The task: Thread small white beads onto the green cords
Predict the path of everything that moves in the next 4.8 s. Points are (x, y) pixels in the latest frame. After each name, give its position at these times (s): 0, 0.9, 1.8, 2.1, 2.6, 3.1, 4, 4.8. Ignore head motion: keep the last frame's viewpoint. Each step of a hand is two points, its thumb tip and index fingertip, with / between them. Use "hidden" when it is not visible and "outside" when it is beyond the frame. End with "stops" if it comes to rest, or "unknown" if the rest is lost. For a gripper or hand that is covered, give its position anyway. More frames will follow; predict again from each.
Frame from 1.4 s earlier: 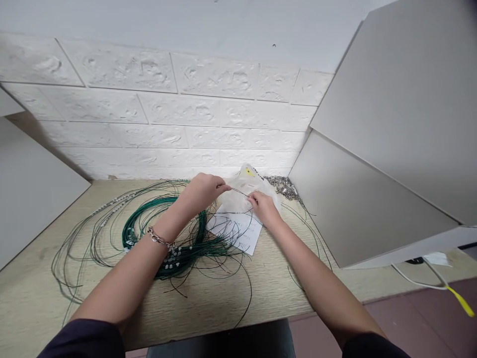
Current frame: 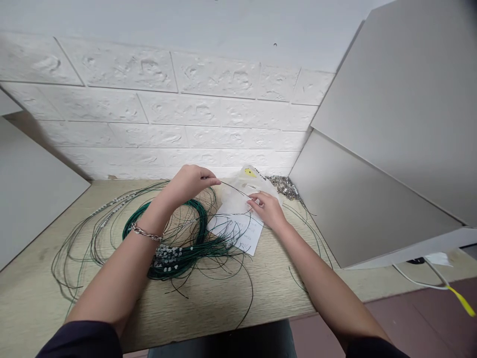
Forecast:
thin green cord: (235, 189) (237, 202) (210, 178) (220, 182) (218, 200) (218, 202) (210, 203) (235, 201)
left hand: (220, 182)/(216, 186) (234, 205)/(241, 180) (197, 186)/(207, 171) (204, 189)/(209, 189) (213, 189)/(214, 195) (201, 218)/(197, 220) (186, 215)/(181, 219) (239, 206)/(235, 205)
right hand: (248, 202)/(247, 199) (241, 203)/(236, 198) (256, 200)/(248, 197) (248, 200)/(244, 199) (223, 210)/(222, 210) (231, 201)/(228, 199) (232, 201)/(232, 202) (237, 203)/(236, 206)

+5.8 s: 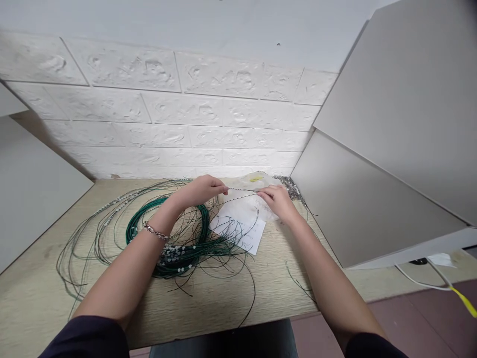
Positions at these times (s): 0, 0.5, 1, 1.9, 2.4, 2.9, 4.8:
thin green cord: (241, 190) (238, 198) (237, 185) (218, 178) (221, 177) (222, 185) (232, 195)
left hand: (229, 189)/(227, 197) (236, 197)/(232, 205) (218, 184)/(213, 193) (182, 168)/(179, 176) (185, 167)/(182, 175) (211, 180)/(203, 190) (230, 203)/(228, 192)
right hand: (258, 194)/(256, 197) (244, 202)/(243, 197) (257, 191)/(254, 191) (259, 193)/(254, 194) (261, 194)/(255, 197) (255, 193)/(252, 190) (244, 198)/(241, 196)

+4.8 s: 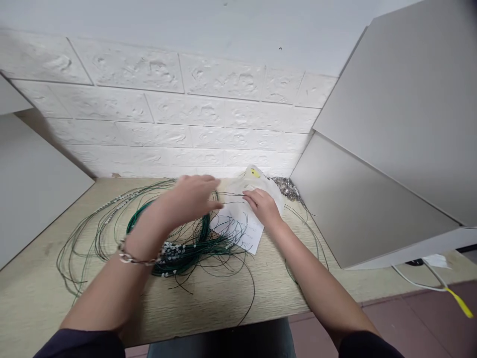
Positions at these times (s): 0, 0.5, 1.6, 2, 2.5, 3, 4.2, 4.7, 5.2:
thin green cord: (233, 195) (244, 196) (245, 193) (245, 195) (239, 199) (241, 195) (251, 189) (248, 194) (249, 197)
left hand: (231, 202)/(228, 191) (239, 194)/(241, 199) (233, 194)/(234, 198) (230, 195)/(232, 198) (236, 199)/(237, 203) (235, 197)/(234, 197) (247, 191)/(244, 196) (246, 192)/(243, 198) (248, 196)/(247, 201)
right hand: (245, 198)/(241, 196) (247, 199)/(244, 196) (259, 194)/(255, 194) (260, 198)/(255, 195) (242, 200)/(240, 200) (250, 198)/(246, 198) (255, 196)/(253, 197) (253, 199)/(252, 194) (252, 201)/(251, 199)

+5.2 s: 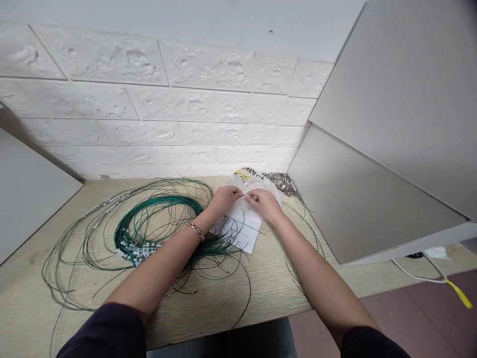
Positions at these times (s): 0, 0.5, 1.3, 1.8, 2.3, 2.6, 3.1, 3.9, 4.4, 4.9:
thin green cord: (244, 195) (243, 195) (249, 185) (193, 147) (183, 110) (241, 84) (196, 140) (169, 174) hidden hidden
thin green cord: hidden hidden hidden hidden hidden hidden hidden (208, 251) (202, 237) (236, 181)
left hand: (243, 194)/(242, 199) (242, 194)/(242, 199) (244, 184)/(238, 177) (166, 48)/(219, 88) (178, 178)/(184, 165) (168, 195)/(173, 198) (167, 203)/(169, 208) (208, 268)/(198, 269) (198, 243)/(194, 252) (224, 181)/(220, 194)
right hand: (247, 199)/(246, 197) (245, 200)/(244, 193) (254, 191)/(253, 196) (180, 197)/(187, 172) (200, 52)/(196, 113) outside/(304, 73) unknown

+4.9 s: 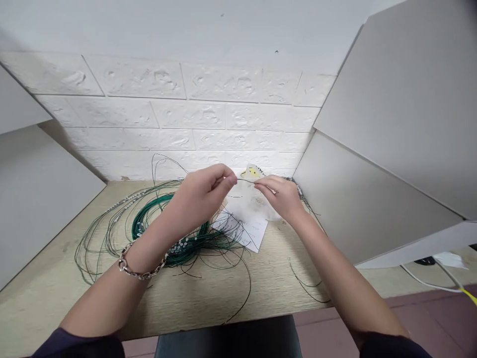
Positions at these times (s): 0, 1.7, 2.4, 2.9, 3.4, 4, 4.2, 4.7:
thin green cord: (245, 181) (205, 188) (213, 192) (211, 174) (165, 151) (158, 145) (169, 162) (210, 202)
left hand: (236, 180)/(232, 191) (212, 174)/(222, 167) (211, 198)/(209, 209) (164, 169)/(159, 186) unknown

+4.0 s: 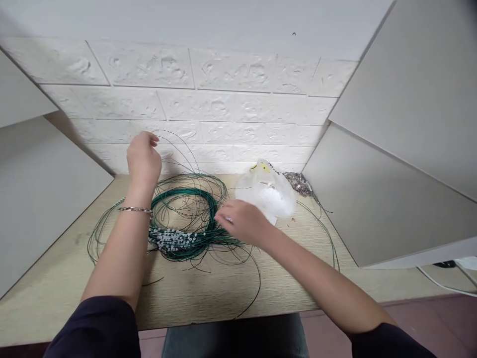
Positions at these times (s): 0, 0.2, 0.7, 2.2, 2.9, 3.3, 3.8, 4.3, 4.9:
thin green cord: (165, 137) (177, 155) (219, 196) (248, 191) (252, 193) (251, 191) (256, 184) (247, 179) (232, 188)
left hand: (152, 149)/(159, 144) (176, 166)/(167, 149) (211, 198)/(205, 203) (249, 192)/(247, 194) (249, 192)/(248, 198) (251, 194)/(251, 200) (246, 186)/(245, 192) (249, 179)/(247, 183) (205, 198)/(208, 201)
right hand: (218, 216)/(222, 221) (204, 236)/(210, 236) (225, 195)/(222, 197) (253, 194)/(247, 193) (256, 192)/(258, 191) (251, 196)/(248, 190) (269, 190)/(264, 189) (254, 192)/(252, 196) (257, 174)/(250, 184)

